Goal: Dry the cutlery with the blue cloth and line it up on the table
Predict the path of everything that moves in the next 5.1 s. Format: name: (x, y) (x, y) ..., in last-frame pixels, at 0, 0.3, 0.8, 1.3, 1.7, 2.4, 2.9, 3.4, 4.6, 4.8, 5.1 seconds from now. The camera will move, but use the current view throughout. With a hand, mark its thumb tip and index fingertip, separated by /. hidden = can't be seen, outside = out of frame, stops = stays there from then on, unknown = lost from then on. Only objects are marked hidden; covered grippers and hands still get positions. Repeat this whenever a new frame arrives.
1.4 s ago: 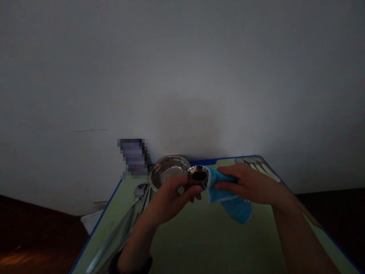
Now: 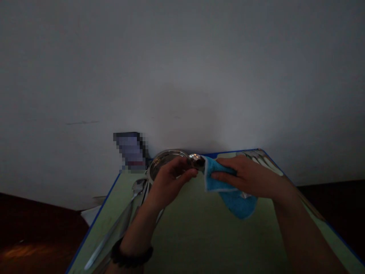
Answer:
blue cloth: (228, 186) (228, 187) (222, 184) (218, 179) (219, 181) (220, 183) (220, 182) (221, 183) (224, 184) (225, 184) (225, 187)
left hand: (196, 172)/(195, 170) (196, 174)/(193, 173) (196, 175)/(194, 176) stops

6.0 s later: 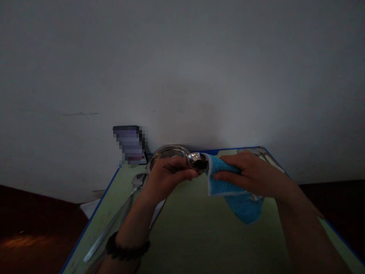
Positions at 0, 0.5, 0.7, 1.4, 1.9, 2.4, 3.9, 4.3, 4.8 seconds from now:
long-handled steel spoon: (200, 162) (200, 162) (200, 162) (200, 162) (197, 161) (198, 161) (200, 175) (197, 178) (199, 176)
blue cloth: (233, 187) (233, 188) (233, 188) (233, 188) (235, 187) (234, 187) (243, 190) (236, 203) (249, 197)
left hand: (197, 174)/(195, 173) (197, 175)/(195, 173) (197, 175)/(196, 172) (197, 175)/(196, 173) (192, 174)/(191, 170) (195, 174)/(192, 172) (182, 172)/(179, 184) (203, 181)/(197, 186) (178, 168)/(177, 173)
right hand: (215, 177)/(219, 179) (215, 177)/(219, 179) (215, 178)/(219, 180) (216, 178)/(219, 180) (219, 177)/(223, 180) (218, 178)/(220, 179) (224, 178)/(227, 183) (211, 188)/(219, 191) (231, 177)/(230, 182)

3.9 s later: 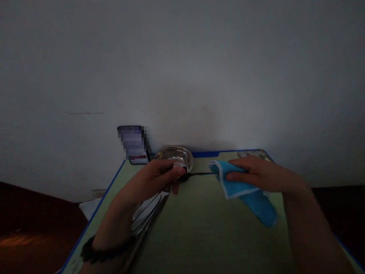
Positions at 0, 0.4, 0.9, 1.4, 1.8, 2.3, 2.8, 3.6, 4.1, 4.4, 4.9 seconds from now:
long-handled steel spoon: (202, 174) (199, 178) (202, 175) (193, 173) (196, 176) (188, 172) (196, 168) (188, 159) (177, 155) (177, 145) (187, 151)
blue cloth: (244, 190) (237, 203) (250, 197) (235, 194) (232, 196) (229, 203) (236, 187) (223, 182) (221, 182) (224, 191) (245, 131)
left hand: (185, 172)/(181, 183) (205, 180)/(200, 185) (181, 167)/(180, 172) (180, 162)/(177, 169) (190, 168)/(186, 175) (195, 169)/(190, 177) (178, 155)/(174, 166) (179, 149)/(169, 154) (173, 145)/(164, 141) (183, 148)/(189, 153) (187, 154)/(186, 168)
right hand: (226, 178)/(228, 183) (213, 187)/(221, 191) (232, 177)/(231, 182) (220, 179)/(228, 185) (213, 184)/(219, 189) (207, 185)/(215, 188) (219, 176)/(225, 180) (207, 171)/(213, 173) (208, 171)/(213, 174) (210, 172)/(215, 177) (270, 120)/(252, 115)

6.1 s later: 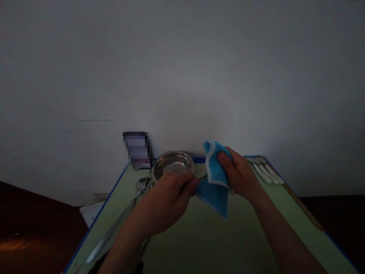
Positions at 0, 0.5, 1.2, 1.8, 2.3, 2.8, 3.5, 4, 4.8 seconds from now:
long-handled steel spoon: (201, 178) (198, 178) (198, 174) (198, 199) (202, 199) (200, 193) (199, 193) (194, 178) (198, 195)
blue cloth: (216, 175) (215, 183) (227, 184) (223, 208) (223, 210) (230, 200) (223, 204) (215, 195) (225, 210)
left hand: (199, 181)/(193, 196) (196, 179)/(192, 192) (185, 178)/(180, 194) (190, 199)/(184, 211) (194, 197)/(191, 209) (185, 191)/(178, 204) (184, 191)/(179, 203) (177, 184)/(170, 198) (192, 196)/(184, 209)
right hand: (218, 154)/(216, 162) (205, 172)/(209, 164) (221, 159)/(222, 167) (213, 205)/(218, 208) (221, 212)/(217, 207) (232, 198)/(228, 196) (222, 201)/(222, 197) (223, 192)/(213, 178) (210, 202)/(217, 198)

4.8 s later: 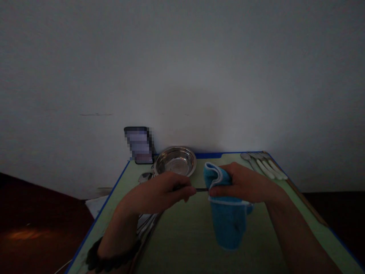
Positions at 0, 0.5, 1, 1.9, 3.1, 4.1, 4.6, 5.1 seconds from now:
long-handled steel spoon: (200, 190) (200, 188) (197, 187) (200, 188) hidden (197, 175) (189, 176) (192, 182)
blue cloth: (228, 204) (220, 200) (227, 195) (223, 195) (222, 207) (222, 179) (243, 155) (219, 172)
left hand: (195, 190)/(187, 202) (194, 188)/(186, 198) (183, 187)/(179, 197) (190, 187)/(184, 196) (208, 198)/(205, 203) (183, 178)/(183, 191) (177, 184)/(171, 194) (183, 185)/(179, 194)
right hand: (213, 196)/(220, 192) (215, 203)/(213, 191) (230, 196)/(221, 188) (225, 201)/(217, 191) (211, 209)/(214, 205) (224, 183)/(219, 173) (254, 143)/(237, 143) (228, 165)/(210, 166)

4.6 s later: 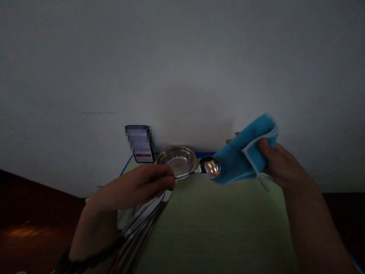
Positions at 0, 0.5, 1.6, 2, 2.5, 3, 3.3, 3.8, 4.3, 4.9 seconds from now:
long-handled steel spoon: (189, 174) (191, 180) (207, 163) (213, 174) (207, 173) (197, 163) (200, 167) (205, 174) (204, 160) (205, 167)
blue cloth: (244, 152) (220, 169) (216, 146) (226, 147) (220, 146) (216, 165) (217, 180) (221, 185) (228, 167) (219, 156)
left hand: (176, 181)/(170, 191) (182, 182)/(179, 192) (206, 167)/(205, 177) (215, 183)/(205, 192) (204, 185)/(193, 195) (191, 167)/(185, 174) (192, 171)/(185, 180) (199, 175)/(187, 185) (196, 164)/(191, 175) (207, 175)/(206, 180)
right hand: (256, 140)/(238, 140) (229, 162)/(210, 164) (227, 139)/(222, 141) (233, 139)/(232, 139) (229, 138)/(226, 138) (222, 166)/(217, 160) (224, 172)/(220, 174) (230, 182)/(222, 182) (227, 157)/(227, 157) (228, 140)/(221, 147)

